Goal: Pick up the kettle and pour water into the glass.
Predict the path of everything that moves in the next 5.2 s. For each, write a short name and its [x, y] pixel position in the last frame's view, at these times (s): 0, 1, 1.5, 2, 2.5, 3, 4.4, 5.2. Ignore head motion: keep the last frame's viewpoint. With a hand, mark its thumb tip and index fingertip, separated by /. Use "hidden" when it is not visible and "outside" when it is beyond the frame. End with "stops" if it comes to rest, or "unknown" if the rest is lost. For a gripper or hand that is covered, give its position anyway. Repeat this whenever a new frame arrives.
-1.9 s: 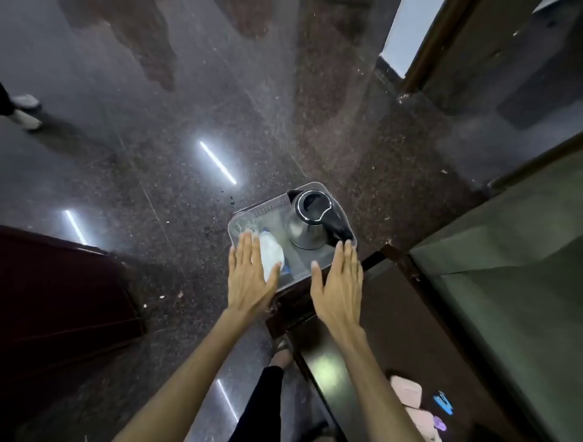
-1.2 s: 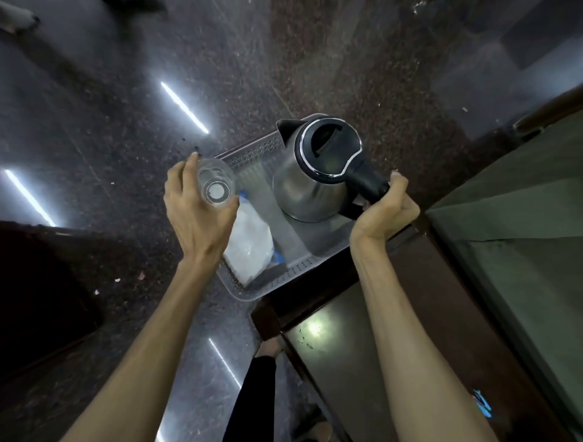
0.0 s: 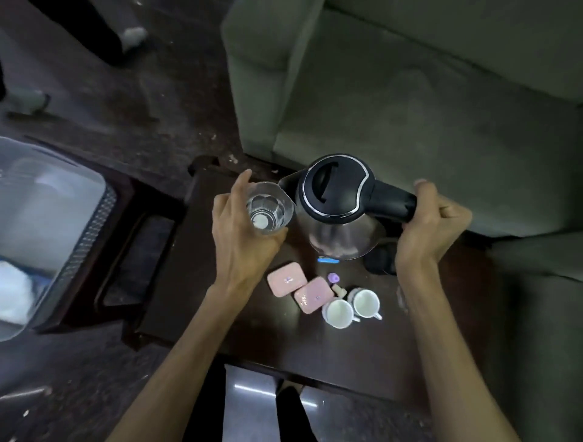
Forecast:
steel kettle with black lid and handle: [342, 205] [439, 262] [424, 259] [420, 256] [427, 253] [429, 254] [418, 244] [441, 238]
clear drinking glass: [268, 208] [350, 245] [344, 249] [344, 248] [347, 248] [349, 250] [347, 246] [353, 228]
left hand: [283, 227]/[245, 173] [358, 265]/[337, 215] [353, 267]/[333, 221] [352, 264]/[334, 220] [352, 266]/[336, 222] [352, 269]/[340, 226] [354, 262]/[339, 221] [364, 246]/[344, 201]
right hand: [416, 182]/[428, 221] [473, 202]/[477, 236] [446, 205]/[464, 237] [446, 205]/[460, 234] [453, 205]/[467, 235] [453, 203]/[468, 232] [441, 197]/[455, 225] [504, 195]/[517, 235]

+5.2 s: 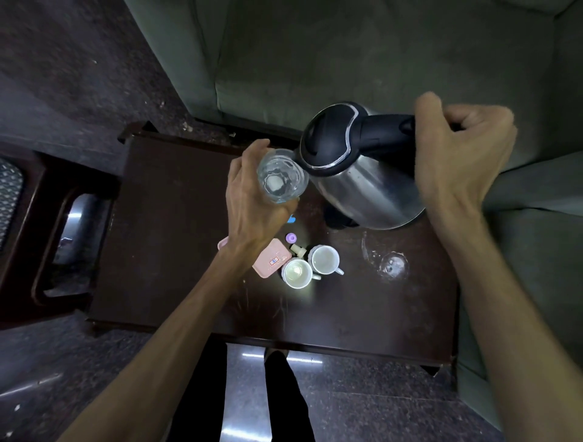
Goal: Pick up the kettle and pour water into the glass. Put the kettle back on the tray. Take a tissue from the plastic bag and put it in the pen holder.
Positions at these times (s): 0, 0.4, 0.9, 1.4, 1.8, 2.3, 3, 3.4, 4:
steel kettle with black lid and handle: [360, 167] [315, 174] [282, 171] [179, 148] [27, 137] outside outside stops
clear drinking glass: [281, 176] [262, 184] [254, 197] stops
plastic zip bag of tissues with blue seal: hidden hidden hidden outside outside outside outside outside [57, 255]
left hand: [298, 195]/[266, 145] [282, 199]/[254, 160] [264, 216]/[236, 175] [177, 206]/[170, 177] [14, 193]/outside outside outside outside outside
right hand: [428, 101]/[447, 150] [395, 144]/[389, 185] [342, 150]/[346, 185] [243, 104]/[238, 142] [70, 86]/[97, 134] outside outside outside outside

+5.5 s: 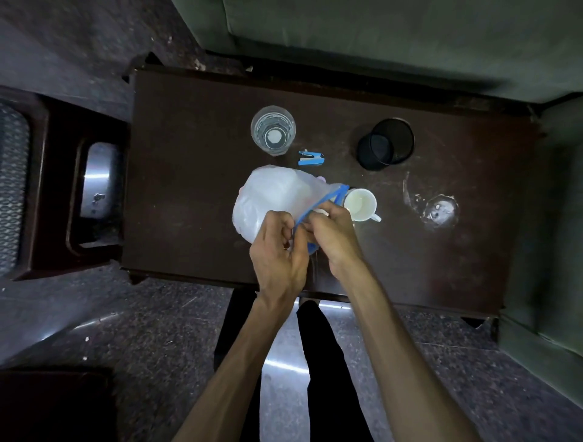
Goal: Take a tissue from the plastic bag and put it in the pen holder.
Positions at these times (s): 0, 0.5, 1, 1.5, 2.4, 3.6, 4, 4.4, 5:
plastic zip bag of tissues with blue seal: [282, 200] [288, 203] [298, 207] [288, 205] [274, 210] [244, 202] [250, 206] stops
white tissue: hidden hidden hidden hidden [325, 209] [404, 135] [392, 134] [389, 136] [394, 140]
left hand: [294, 227]/[291, 232] [298, 239]/[295, 243] [241, 209]/[244, 211] [246, 219]/[253, 213] [225, 225]/[227, 217] [286, 201]/[288, 186] [325, 215]/[333, 204] [320, 219]/[329, 208] [317, 231]/[324, 223]
right hand: [306, 219]/[297, 211] [305, 212]/[312, 211] [308, 202]/[324, 198] [295, 205]/[319, 195] [305, 219]/[301, 206] [419, 131]/[422, 109] [392, 136]/[404, 107] [408, 137]/[406, 124] [355, 222]/[354, 216]

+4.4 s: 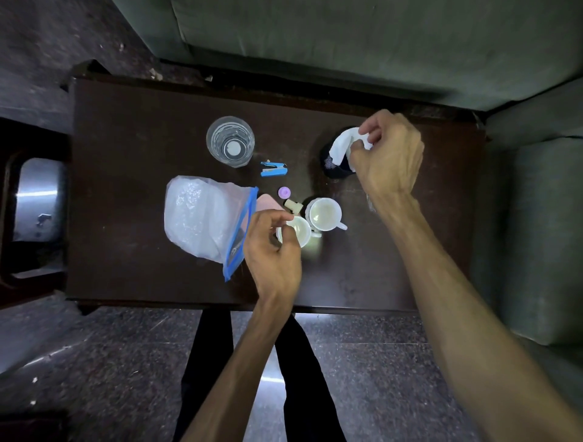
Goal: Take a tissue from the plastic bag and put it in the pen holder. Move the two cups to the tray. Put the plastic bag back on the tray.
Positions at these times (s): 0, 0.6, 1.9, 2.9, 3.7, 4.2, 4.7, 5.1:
white cup: [297, 231] [294, 230] [136, 184] outside outside stops
white cup: [324, 214] [323, 212] [185, 135] outside outside stops
left hand: [284, 232]/[291, 220] [283, 244]/[290, 235] [152, 217]/[152, 204] outside [97, 206]/[105, 198] [201, 210]/[206, 212] [216, 229]/[218, 231] [271, 261]/[271, 261]
right hand: [366, 145]/[363, 133] [321, 232]/[319, 225] [194, 171]/[177, 156] outside [115, 191]/[104, 189] [247, 169]/[253, 155] [281, 198]/[276, 192] [294, 215]/[290, 202]

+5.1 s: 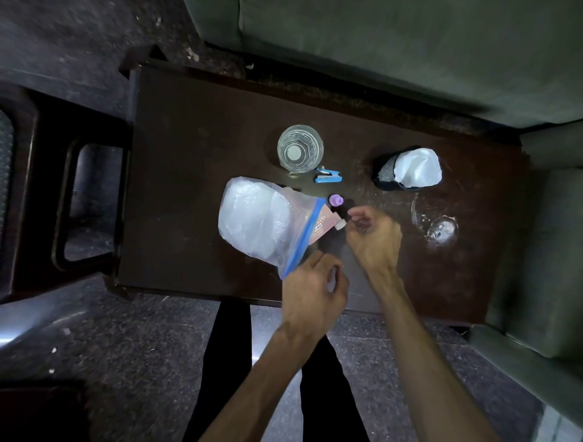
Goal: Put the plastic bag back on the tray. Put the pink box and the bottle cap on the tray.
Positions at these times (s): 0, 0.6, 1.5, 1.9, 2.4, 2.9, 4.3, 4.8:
plastic zip bag of tissues with blue seal: [269, 223] [279, 223] [237, 235] [158, 244] outside outside outside outside
small pink box: [322, 221] [322, 221] [322, 221] [322, 221] [322, 221] [322, 221] [322, 221] [301, 221]
left hand: [338, 273]/[338, 274] [258, 217]/[265, 190] [182, 228]/[195, 209] [86, 228]/[75, 243] outside outside [256, 229]/[252, 211] [274, 228]/[262, 191]
right hand: [353, 227]/[349, 213] [329, 256]/[324, 251] [251, 248]/[245, 230] [157, 227]/[172, 220] outside outside [282, 222]/[278, 206] [290, 245]/[312, 200]

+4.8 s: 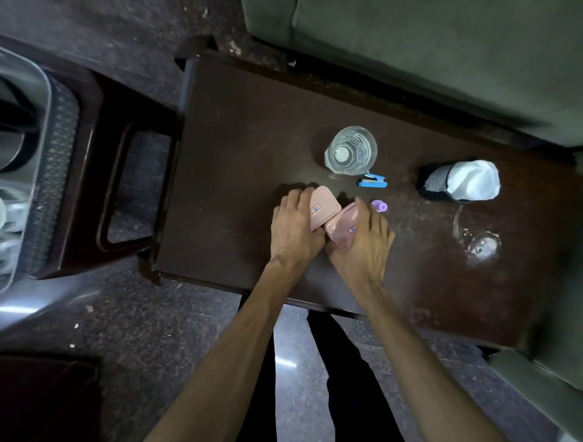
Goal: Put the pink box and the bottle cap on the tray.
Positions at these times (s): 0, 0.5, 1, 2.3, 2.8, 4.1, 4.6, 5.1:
small pink box: [321, 207] [88, 212] outside hidden hidden outside stops
small pink box: [344, 225] [160, 210] outside outside stops
small purple bottle cap: [379, 206] [379, 206] [379, 206] [379, 206] [379, 206] [110, 221] outside outside
small cream bottle cap: [376, 229] [376, 229] [376, 229] [376, 229] [376, 229] [143, 217] outside outside
left hand: [318, 230]/[309, 191] [117, 231]/[56, 196] outside [267, 214]/[265, 197] [370, 206]/[369, 188] [120, 221]/[114, 216] outside [93, 209]/[85, 196]
right hand: [330, 248]/[357, 205] [143, 241]/[159, 174] outside [293, 201]/[287, 194] [376, 230]/[392, 225] [150, 216]/[151, 213] outside [117, 208]/[113, 194]

